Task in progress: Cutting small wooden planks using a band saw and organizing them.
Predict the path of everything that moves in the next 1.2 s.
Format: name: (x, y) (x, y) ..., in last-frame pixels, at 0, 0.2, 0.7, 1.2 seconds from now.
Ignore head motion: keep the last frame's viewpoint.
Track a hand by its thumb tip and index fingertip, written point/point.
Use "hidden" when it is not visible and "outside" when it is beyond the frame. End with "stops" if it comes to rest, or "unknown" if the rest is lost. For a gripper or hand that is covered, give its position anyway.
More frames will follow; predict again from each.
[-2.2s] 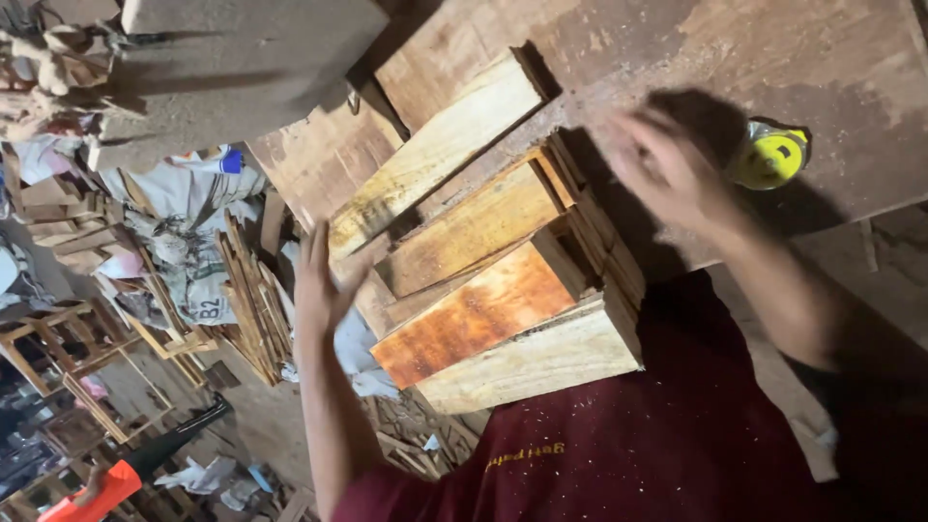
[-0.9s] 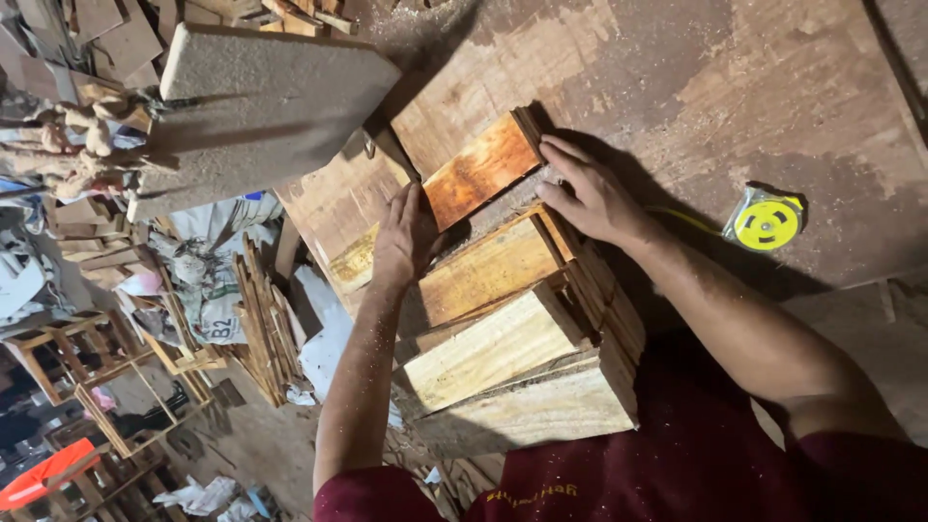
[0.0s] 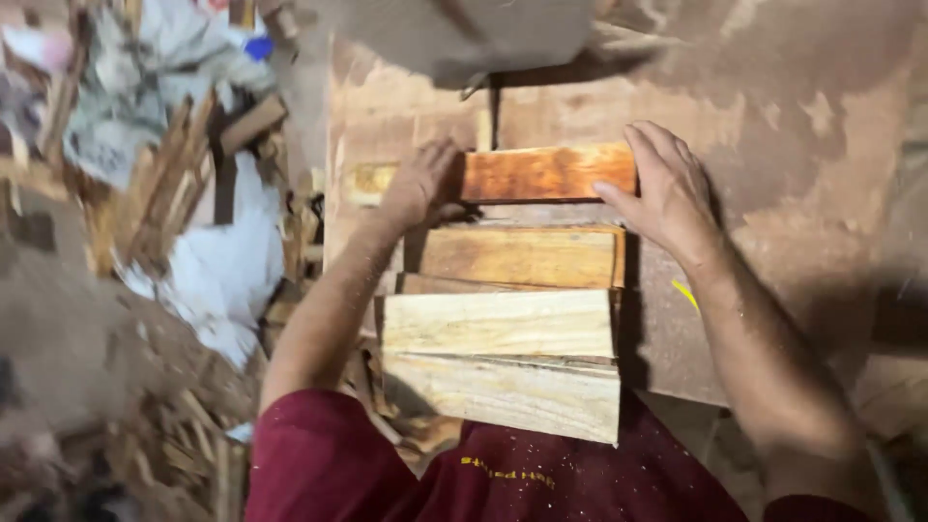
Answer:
orange-stained wooden plank: (548, 174) (522, 169) (574, 152) (584, 150)
long pale planks with a mottled yellow end: (374, 181) (436, 177) (458, 168) (468, 171)
left hand: (469, 218)/(456, 144) (411, 214)/(396, 147) (420, 191)/(412, 142) (424, 187)/(423, 144)
right hand: (600, 189)/(629, 127) (551, 204)/(552, 123) (558, 190)/(547, 121) (570, 189)/(552, 118)

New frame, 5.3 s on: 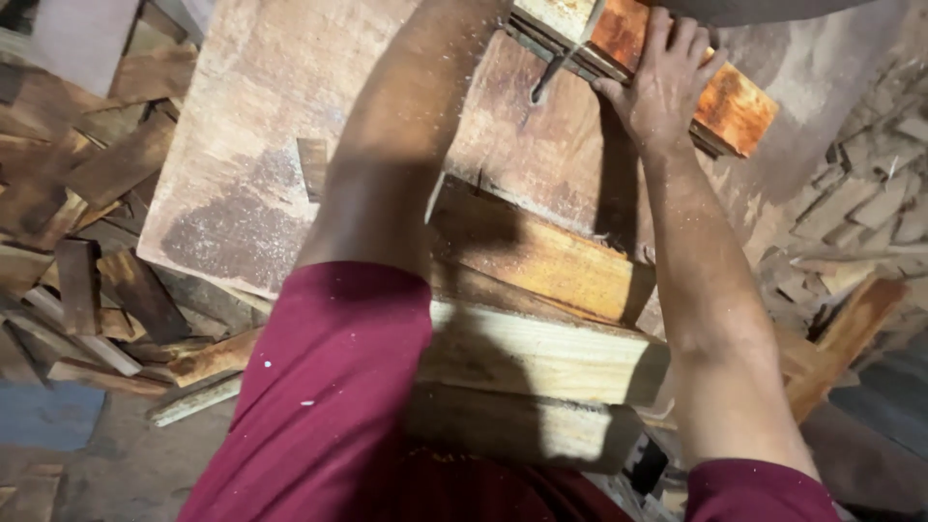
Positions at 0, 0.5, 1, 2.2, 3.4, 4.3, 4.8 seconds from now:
orange-stained wooden plank: (682, 75) (657, 58) (593, 178) (637, 191) (632, 167) (652, 110) (662, 92)
long pale planks with a mottled yellow end: (555, 17) (473, 48) (368, 139) hidden hidden hidden hidden
right hand: (600, 82)/(667, 5) (647, 86)/(691, 13) (619, 178)/(629, 165) (644, 184)/(660, 151) (591, 196)/(633, 105) (612, 144)/(660, 52) (622, 126)/(677, 20)

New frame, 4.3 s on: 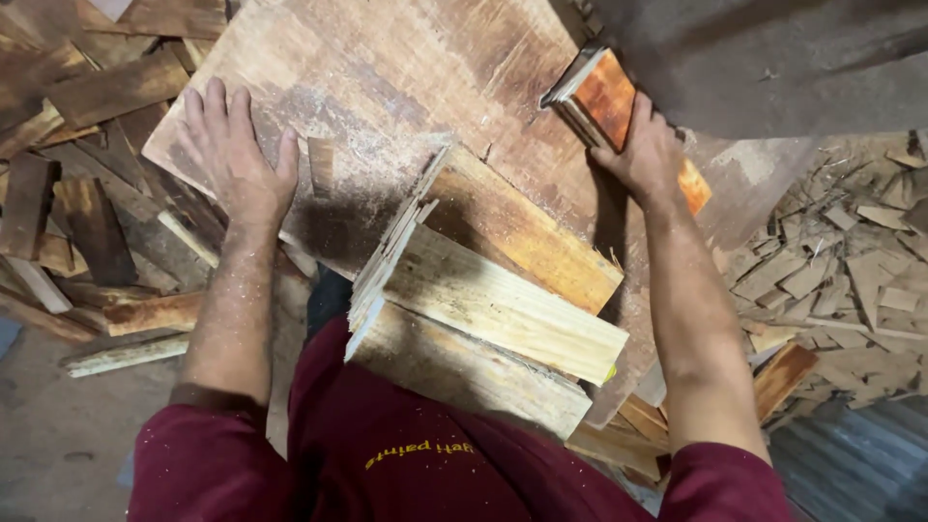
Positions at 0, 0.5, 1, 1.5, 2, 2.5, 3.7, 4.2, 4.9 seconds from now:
orange-stained wooden plank: (632, 128) (642, 117) (649, 93) (569, 205) (570, 207) (612, 237) (548, 271) (576, 257) (551, 184)
stack of short pale wooden planks: (500, 302) (500, 302) (500, 302) (500, 302) (500, 302) (500, 302) (503, 321) (519, 304) (496, 238)
left hand: (293, 136)/(240, 92) (299, 140)/(249, 95) (297, 137)/(244, 89) (289, 141)/(237, 94) (287, 133)/(236, 88) (290, 134)/(243, 89) (432, 216)/(452, 152) (459, 184)/(475, 134) (454, 137)/(476, 144)
right hand: (593, 158)/(644, 91) (603, 148)/(660, 71) (617, 118)/(668, 52) (571, 196)/(586, 159) (563, 226)/(570, 182) (610, 241)/(622, 206) (693, 262)/(667, 225) (671, 320)/(642, 266) (645, 275)/(614, 243)

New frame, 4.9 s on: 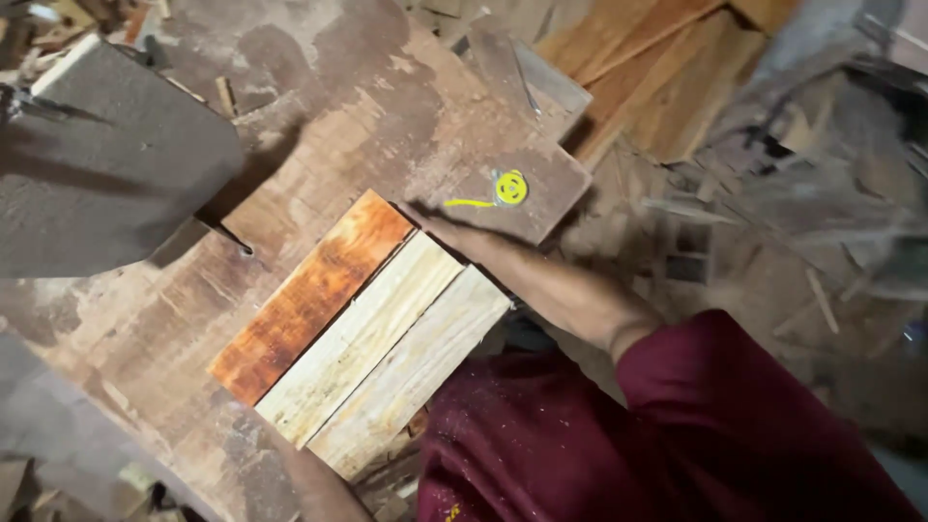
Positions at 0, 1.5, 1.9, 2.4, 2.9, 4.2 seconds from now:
orange-stained wooden plank: (312, 297) (265, 257) stops
stack of short pale wooden planks: (362, 341) (314, 302) stops
left hand: (278, 373)/(298, 336) (299, 407)/(298, 374) (293, 411)/(294, 378) (294, 418)/(291, 389) (295, 417)/(297, 382) (303, 432)/(306, 392)
right hand: (416, 180)/(400, 194) (480, 309)/(460, 267) (481, 311)/(462, 265) (478, 324)/(460, 275) (476, 341)/(462, 299) (490, 345)/(468, 312)

